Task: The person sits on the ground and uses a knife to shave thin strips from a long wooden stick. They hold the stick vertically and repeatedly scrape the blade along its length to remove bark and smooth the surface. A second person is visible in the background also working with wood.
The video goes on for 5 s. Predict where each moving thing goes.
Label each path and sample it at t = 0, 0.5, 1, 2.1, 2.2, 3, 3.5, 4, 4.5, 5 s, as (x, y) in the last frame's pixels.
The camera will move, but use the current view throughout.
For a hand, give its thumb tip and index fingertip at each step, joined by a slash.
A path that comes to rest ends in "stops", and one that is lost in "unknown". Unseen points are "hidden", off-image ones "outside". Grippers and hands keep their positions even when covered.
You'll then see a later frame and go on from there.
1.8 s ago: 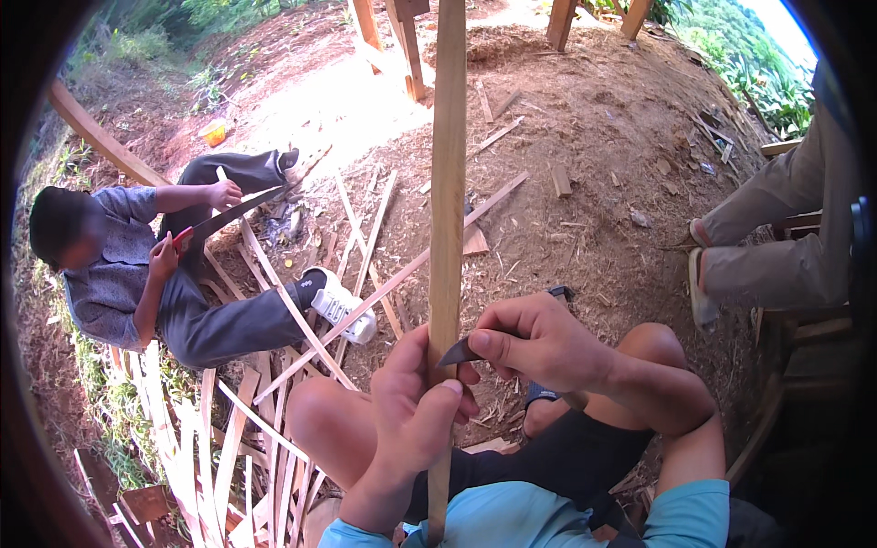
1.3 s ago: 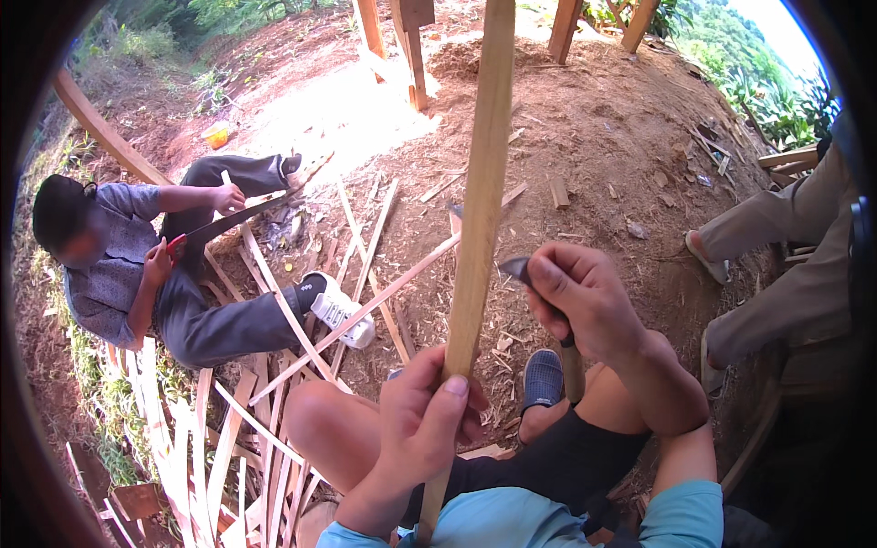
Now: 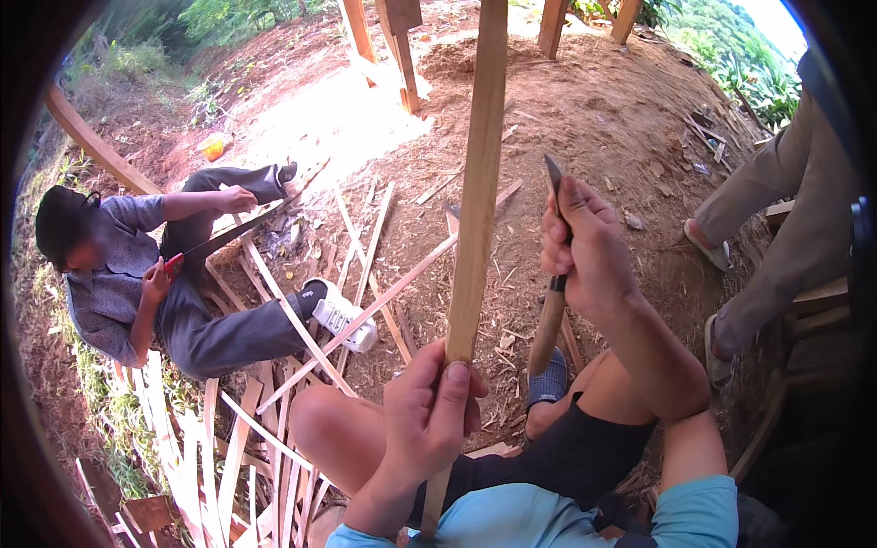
long flat wooden stick: (476, 233) (428, 229) (435, 228) (423, 226) (433, 231) (423, 230) (434, 235) (467, 224) (449, 225) (467, 225)
carving knife with wooden handle: (559, 267) (508, 365) (516, 359) (511, 362) (511, 362) (544, 337) (508, 364) (591, 252) (513, 348) (592, 240)
left hand: (452, 358)/(465, 340) (430, 354)/(447, 329) (437, 352)/(452, 328) (418, 353)/(443, 349) (425, 352)/(447, 347) (420, 349)/(439, 356) (433, 354)/(448, 348) (448, 357)/(461, 365) (440, 353)/(455, 353) (450, 352)/(465, 363)
right hand: (552, 211)/(538, 240) (464, 338)/(465, 362) (474, 324)/(476, 348) (467, 338)/(471, 357) (465, 339)/(467, 357) (515, 310)/(513, 324) (463, 339)/(467, 353) (585, 192)/(569, 223) (470, 329)/(475, 347) (599, 189)/(580, 213)

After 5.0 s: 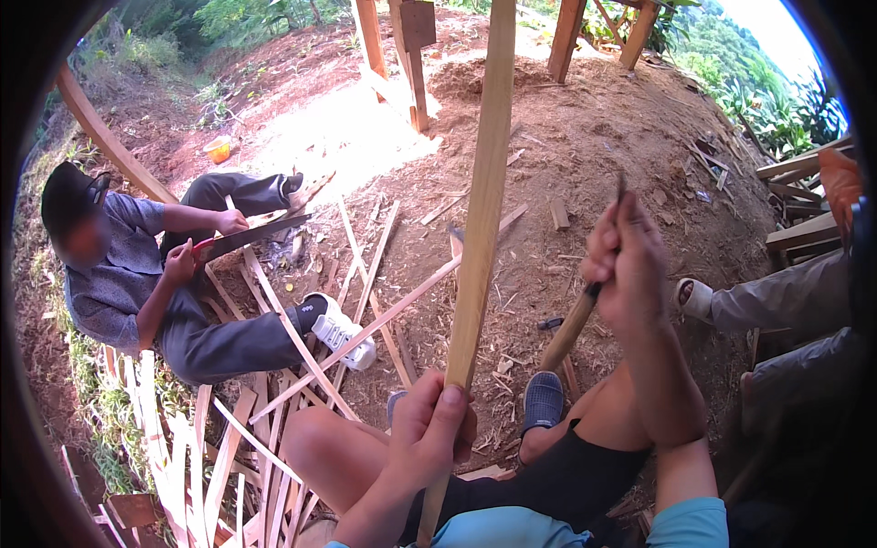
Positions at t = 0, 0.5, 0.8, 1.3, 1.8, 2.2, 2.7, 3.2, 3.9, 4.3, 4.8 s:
long flat wooden stick: (477, 258) (454, 259) (423, 256) (343, 222) (176, 294) (286, 230) (375, 204) (372, 209) (404, 220) (395, 193) (416, 196)
carving knife with wooden handle: (598, 277) (526, 367) (542, 365) (559, 359) (546, 367) (542, 363) (546, 357) (547, 365) (536, 362) (538, 349) (535, 345)
left hand: (454, 381)/(468, 392) (409, 364)/(449, 392) (375, 377)/(424, 385) (309, 363)/(379, 360) (227, 408)/(270, 411) (343, 355)/(338, 348) (392, 340)/(396, 334) (392, 341)/(396, 337) (400, 339)/(417, 328) (390, 347)/(406, 334) (413, 356)/(430, 361)
right hand: (607, 228)/(587, 250) (504, 347)/(491, 347) (524, 341)/(513, 341) (535, 347)/(526, 345) (535, 345)/(528, 345) (530, 342)/(525, 341) (519, 347)/(513, 345) (522, 353)/(516, 351) (524, 349)/(519, 349) (530, 335)/(527, 333) (530, 327)/(526, 325)

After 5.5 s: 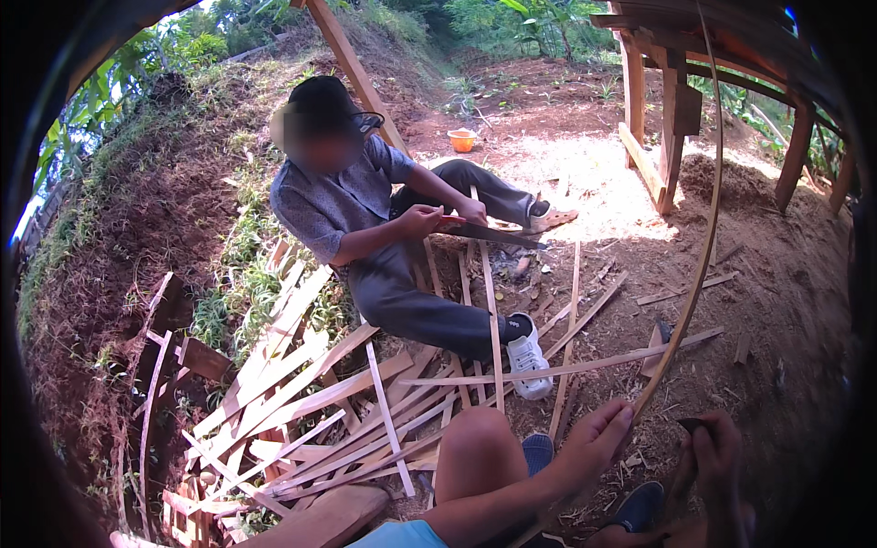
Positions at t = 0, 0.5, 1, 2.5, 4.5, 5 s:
long flat wooden stick: (692, 301) (717, 308) (735, 330) (713, 343) (693, 356) (699, 353)
carving knife with wooden handle: (692, 445) (693, 450) (678, 468) (711, 457) (686, 462) (697, 453)
left hand: (628, 410)/(637, 421) (647, 422)/(653, 437) (660, 437)/(663, 453) (652, 410)/(672, 423) (653, 433)/(660, 416) (655, 433)/(659, 417)
right hand: (699, 430)/(699, 424) (696, 424)/(694, 419) (679, 439)/(674, 441) (702, 434)/(726, 395) (680, 438)/(669, 439) (688, 430)/(679, 434)

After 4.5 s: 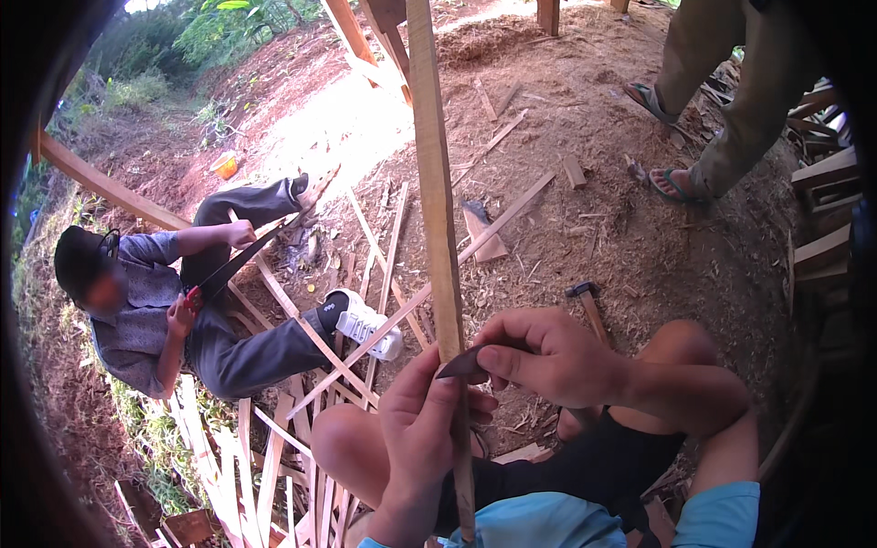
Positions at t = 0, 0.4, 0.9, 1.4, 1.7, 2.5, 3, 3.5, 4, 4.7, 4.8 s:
long flat wooden stick: (441, 253) (449, 245) (297, 318) (251, 337) (192, 416) (458, 422) (467, 395) (474, 376) (452, 358) (429, 356) (434, 343)
carving knife with wooden handle: (521, 375) (529, 357) (526, 398) (580, 360) (611, 313) (555, 333) (567, 305) (580, 278) (534, 252) (514, 317) (509, 319)
left hand: (446, 371)/(453, 339) (450, 368)/(454, 339) (300, 359)/(333, 313) (119, 297)/(162, 294) (246, 374)/(302, 342) (464, 359)/(481, 329) (554, 478)/(532, 434) (483, 348)/(509, 346) (461, 302)/(488, 314) (430, 295)/(452, 303) (430, 297)/(453, 306)
right hand: (484, 359)/(477, 363) (489, 343)/(487, 349) (481, 403)/(477, 384) (521, 362)/(510, 325) (567, 292)/(567, 288) (519, 287)/(531, 277) (529, 269)/(548, 248) (550, 223)/(560, 216) (496, 206)/(518, 187) (469, 284)/(463, 293) (464, 288)/(459, 296)

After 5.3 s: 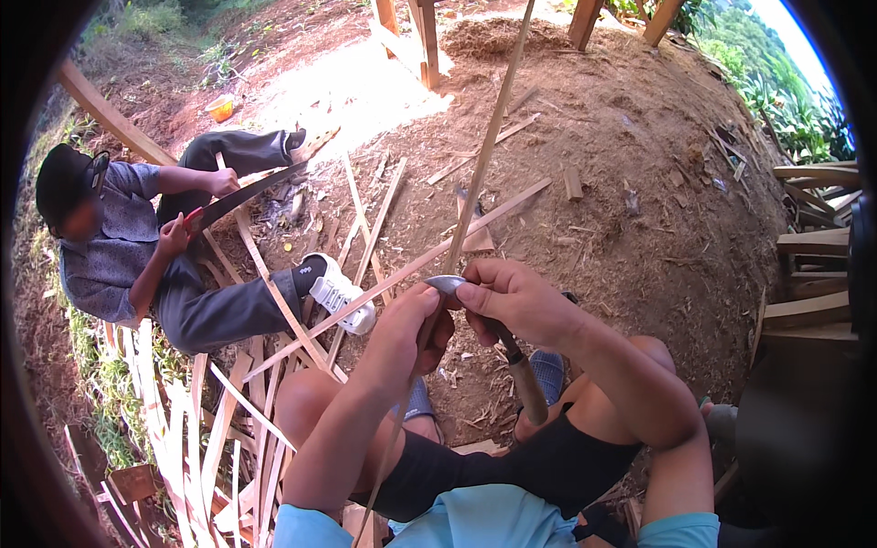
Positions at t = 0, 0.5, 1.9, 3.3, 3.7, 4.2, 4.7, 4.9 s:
long flat wooden stick: (438, 308) (446, 300) (448, 291) (457, 314) (475, 312) (477, 324) (489, 317) (484, 311)
carving knife with wooden handle: (500, 332) (514, 323) (524, 319) (556, 279) (533, 316) (540, 324) (550, 322) (528, 345)
left hand: (429, 290)/(454, 301) (436, 291)/(459, 305) (438, 302)/(458, 321) (451, 332)/(458, 345) (472, 327)/(475, 334) (475, 339)/(478, 340) stops
right hand: (460, 289)/(461, 305) (469, 281)/(466, 296) (484, 262)/(481, 284) (546, 203)/(543, 228) (512, 262)/(511, 281) (517, 262)/(511, 286) (530, 264)/(518, 280) (501, 301)/(493, 317)

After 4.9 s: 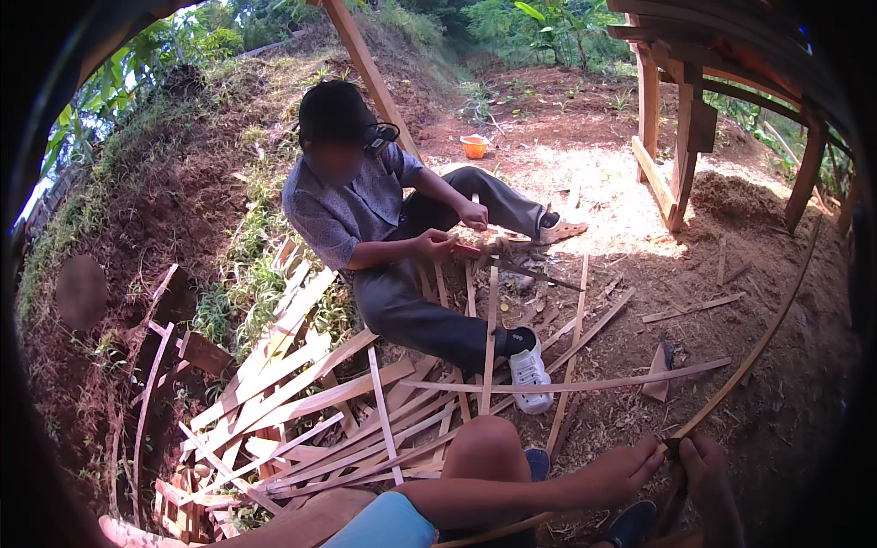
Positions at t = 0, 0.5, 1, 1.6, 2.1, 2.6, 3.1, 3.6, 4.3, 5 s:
long flat wooden stick: (670, 440) (684, 417) (693, 433) (700, 423) (706, 423) (709, 428) (711, 428) (701, 430) (703, 429) (699, 407)
carving knife with wooden handle: (681, 477) (714, 460) (770, 423) (727, 456) (722, 462) (720, 464) (715, 469) (701, 472) (689, 482) (692, 484)
left hand: (660, 456)/(651, 458) (651, 452)/(647, 468) (646, 475)/(636, 482) (660, 462)/(650, 469) (664, 463)/(658, 474) (668, 467)/(659, 478) (672, 469)/(661, 474) (676, 470)/(664, 468) (676, 460)/(674, 465) (667, 428)/(661, 448)
right hand: (686, 438)/(671, 448) (717, 410)/(701, 420) (801, 370)/(790, 382) (731, 425)/(736, 405) (731, 439)/(730, 425) (728, 440)/(727, 439) (721, 445)/(714, 442) (708, 454)/(705, 444) (688, 469)/(695, 454) (682, 465)/(677, 458)

